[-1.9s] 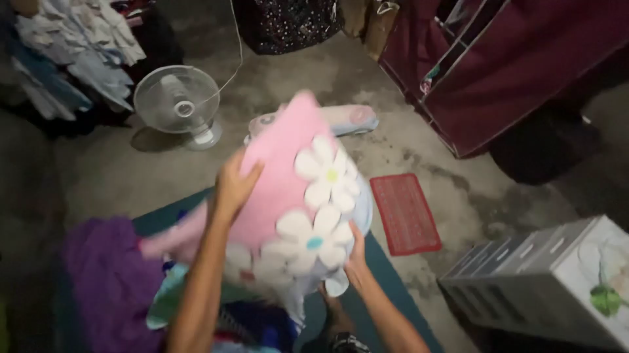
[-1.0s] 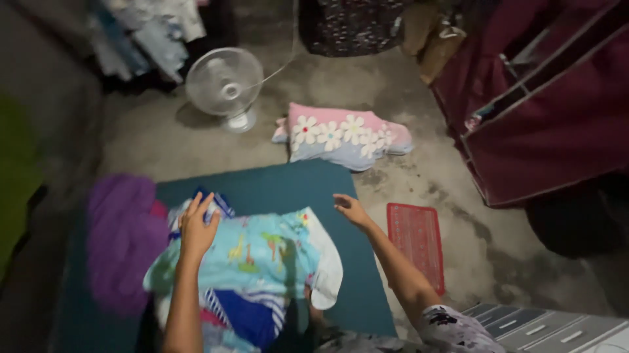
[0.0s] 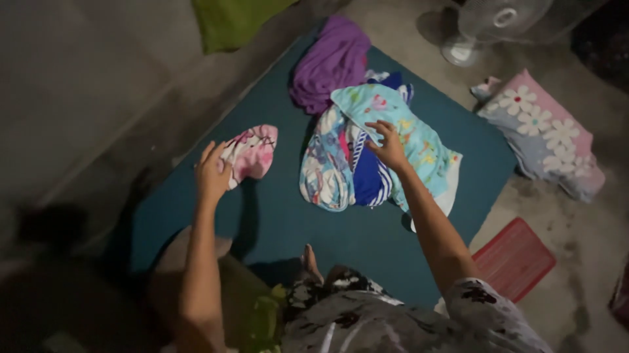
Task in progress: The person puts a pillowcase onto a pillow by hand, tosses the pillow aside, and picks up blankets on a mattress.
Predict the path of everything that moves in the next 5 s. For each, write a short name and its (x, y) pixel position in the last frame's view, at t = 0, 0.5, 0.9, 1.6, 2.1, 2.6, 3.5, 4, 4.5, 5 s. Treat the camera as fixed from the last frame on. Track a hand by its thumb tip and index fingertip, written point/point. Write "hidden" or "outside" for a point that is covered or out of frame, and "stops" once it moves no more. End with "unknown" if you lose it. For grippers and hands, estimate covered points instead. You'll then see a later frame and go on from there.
green dinosaur plush toy: (260, 322) (260, 322) (260, 322) (260, 322) (260, 322) (158, 231) (146, 160) (180, 105) (166, 65) (162, 66)
bare beige rectangular pillow: (236, 299) (236, 299) (236, 299) (236, 299) (236, 299) (170, 257) (185, 158) (247, 83) (255, 82) (255, 82)
left hand: (229, 163)/(225, 145) (122, 223)/(107, 208) (71, 233)/(52, 219) (144, 247)/(126, 241) (170, 243)/(153, 234) (185, 238)/(154, 226) (161, 181)/(127, 175) (191, 117)/(162, 98) (178, 83)/(156, 73) (119, 139)/(117, 144)
right hand: (367, 145)/(368, 125) (244, 154)/(236, 136) (193, 153)/(179, 138) (209, 150)/(193, 142) (189, 178)/(182, 175) (200, 208)/(195, 208) (206, 138)/(201, 132) (257, 89)/(260, 83) (190, 102)/(190, 91) (177, 96)/(178, 91)

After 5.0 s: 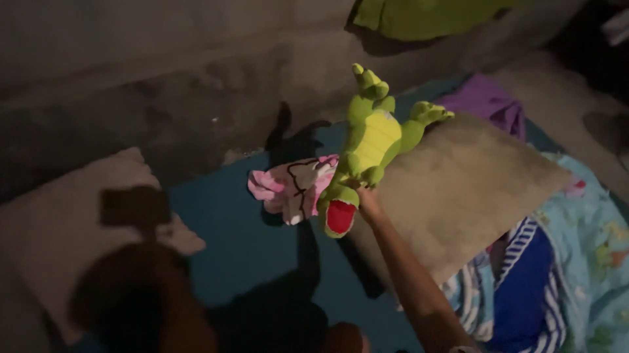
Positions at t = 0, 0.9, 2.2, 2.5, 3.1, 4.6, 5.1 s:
green dinosaur plush toy: (371, 147) (481, 176) outside outside outside stops
bare beige rectangular pillow: (457, 201) (457, 201) (457, 201) (457, 201) (457, 201) (444, 248) (439, 246)
brown square cushion: (98, 235) (355, 162) outside outside stops
pink Hello Kitty pillowcase: (294, 186) (294, 186) (294, 186) (294, 186) (294, 186) (340, 227) (333, 220)
left hand: (241, 212)/(233, 214) (338, 192)/(336, 182) outside outside (604, 244)/(623, 233) (328, 238)/(308, 228) (325, 212)/(311, 204)
right hand: (351, 184)/(351, 176) (455, 219)/(456, 212) outside outside outside (447, 281)/(476, 285) (448, 272)/(446, 268)

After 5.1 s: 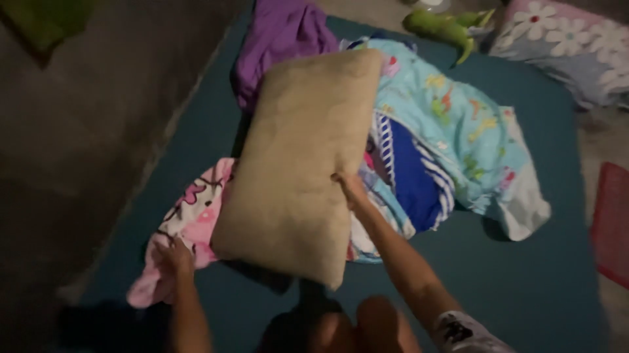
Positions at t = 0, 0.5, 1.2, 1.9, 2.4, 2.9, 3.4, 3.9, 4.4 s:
bare beige rectangular pillow: (300, 165) (384, 182) outside hidden hidden hidden hidden hidden hidden
pink Hello Kitty pillowcase: (187, 227) (247, 148) (350, 30) outside outside outside outside outside outside
left hand: (176, 224)/(153, 230) (222, 109)/(206, 103) (381, 90)/(361, 65) outside outside outside outside outside outside
right hand: (334, 179)/(333, 175) (399, 195)/(385, 187) (455, 159)/(429, 160) (511, 150)/(540, 102) (508, 214)/(502, 149) (537, 155)/(523, 141) outside outside outside

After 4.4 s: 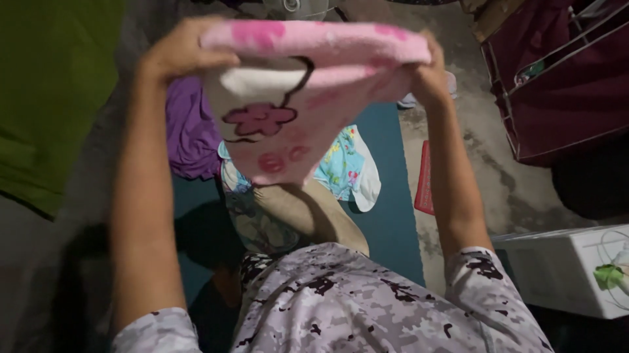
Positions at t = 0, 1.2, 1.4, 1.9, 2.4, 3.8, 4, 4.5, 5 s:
bare beige rectangular pillow: (313, 216) (313, 216) (313, 216) (313, 216) (313, 216) (313, 216) (313, 216) (313, 216) (310, 145)
pink Hello Kitty pillowcase: (300, 88) (234, 100) (232, 132) (260, 174) (265, 165) (284, 146) (288, 148) (282, 143) (265, 164)
left hand: (226, 60)/(231, 45) (158, 67)/(154, 44) (176, 145)/(182, 94) (215, 167)/(230, 148) (260, 178)/(270, 154) (273, 153)/(284, 141) (273, 159)/(286, 147) (289, 142)/(295, 135) (246, 167)/(254, 158)
right hand: (403, 65)/(403, 44) (324, 87)/(314, 72) (315, 114)/(304, 85) (295, 178)/(288, 169) (273, 182)/(269, 172) (291, 166)/(299, 142) (290, 165)/(301, 143) (286, 168)/(303, 150) (295, 162)/(321, 136)

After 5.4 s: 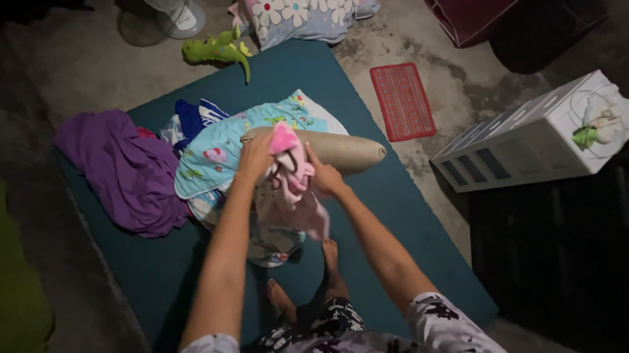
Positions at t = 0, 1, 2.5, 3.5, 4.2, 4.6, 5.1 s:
bare beige rectangular pillow: (322, 153) (292, 146) hidden hidden (354, 174) stops
pink Hello Kitty pillowcase: (290, 181) (303, 160) (284, 179) (281, 157) (288, 153) (319, 144) (293, 134)
left hand: (270, 151)/(274, 132) (241, 151)/(243, 148) (225, 161)/(226, 164) (228, 132)/(211, 128) (240, 118)/(233, 117) (277, 152)/(275, 136) (253, 123)/(251, 131)
right hand: (310, 180)/(307, 145) (367, 141)/(362, 140) (320, 147)/(327, 143) (317, 150)/(325, 135) (344, 172)/(340, 173) (370, 100)/(360, 99) (334, 146)/(332, 132)

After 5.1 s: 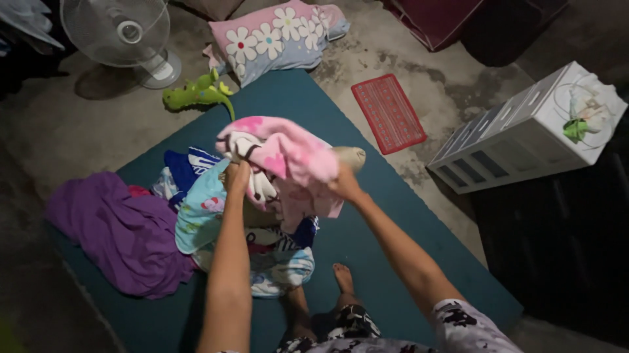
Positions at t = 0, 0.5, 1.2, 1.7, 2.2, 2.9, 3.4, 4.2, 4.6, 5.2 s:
bare beige rectangular pillow: (346, 159) (346, 159) (346, 159) (346, 159) (346, 159) (346, 159) (346, 159) (318, 202) (330, 219) (380, 189)
pink Hello Kitty pillowcase: (283, 165) (281, 177) (282, 216) (284, 172) (263, 203) (268, 175) (285, 203) (171, 77) (226, 148) (255, 126)
left hand: (241, 158)/(241, 165) (247, 160)/(245, 169) (238, 162)/(242, 160) (246, 144)/(257, 150) (226, 138)/(239, 138) (208, 109)/(227, 103) (264, 142)/(280, 132) (178, 73)/(204, 54) (203, 106)/(228, 81) (241, 91)/(261, 61)
right hand: (327, 174)/(322, 159) (308, 192)/(308, 164) (293, 203)/(294, 201) (300, 135)/(291, 132) (273, 200)/(264, 197) (307, 177)/(296, 167) (315, 156)/(298, 164) (291, 195)/(301, 184) (329, 231)/(312, 201) (338, 196)/(326, 167)

